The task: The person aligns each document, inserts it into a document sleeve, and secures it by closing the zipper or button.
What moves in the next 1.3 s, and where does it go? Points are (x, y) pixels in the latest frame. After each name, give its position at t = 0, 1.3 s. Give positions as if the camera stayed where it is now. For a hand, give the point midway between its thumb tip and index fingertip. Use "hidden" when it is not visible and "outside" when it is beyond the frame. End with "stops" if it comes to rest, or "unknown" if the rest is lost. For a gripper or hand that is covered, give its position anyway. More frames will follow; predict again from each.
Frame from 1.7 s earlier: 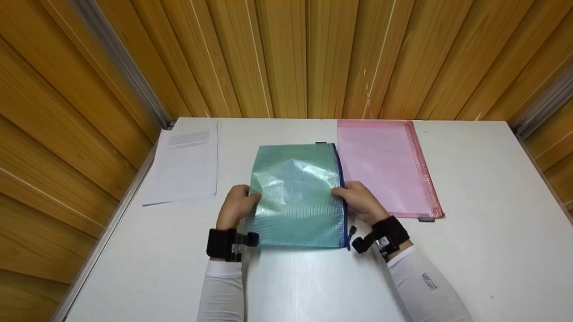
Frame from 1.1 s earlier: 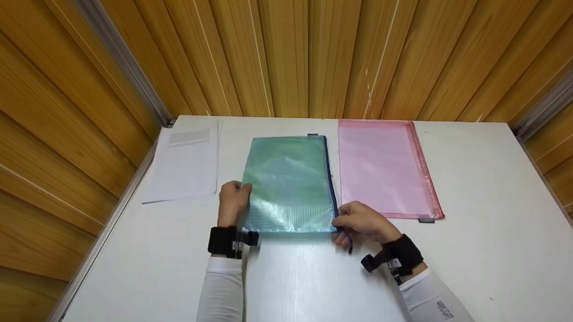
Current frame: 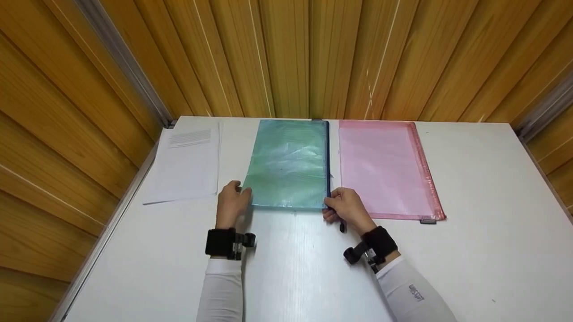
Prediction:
left hand: (249, 188) (235, 190)
right hand: (330, 203) (310, 186)

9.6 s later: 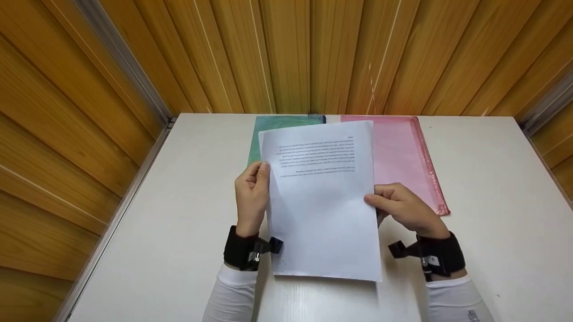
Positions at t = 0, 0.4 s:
white printed paper document: (321, 201) (340, 204)
left hand: (275, 167) (288, 168)
right hand: (369, 206) (385, 201)

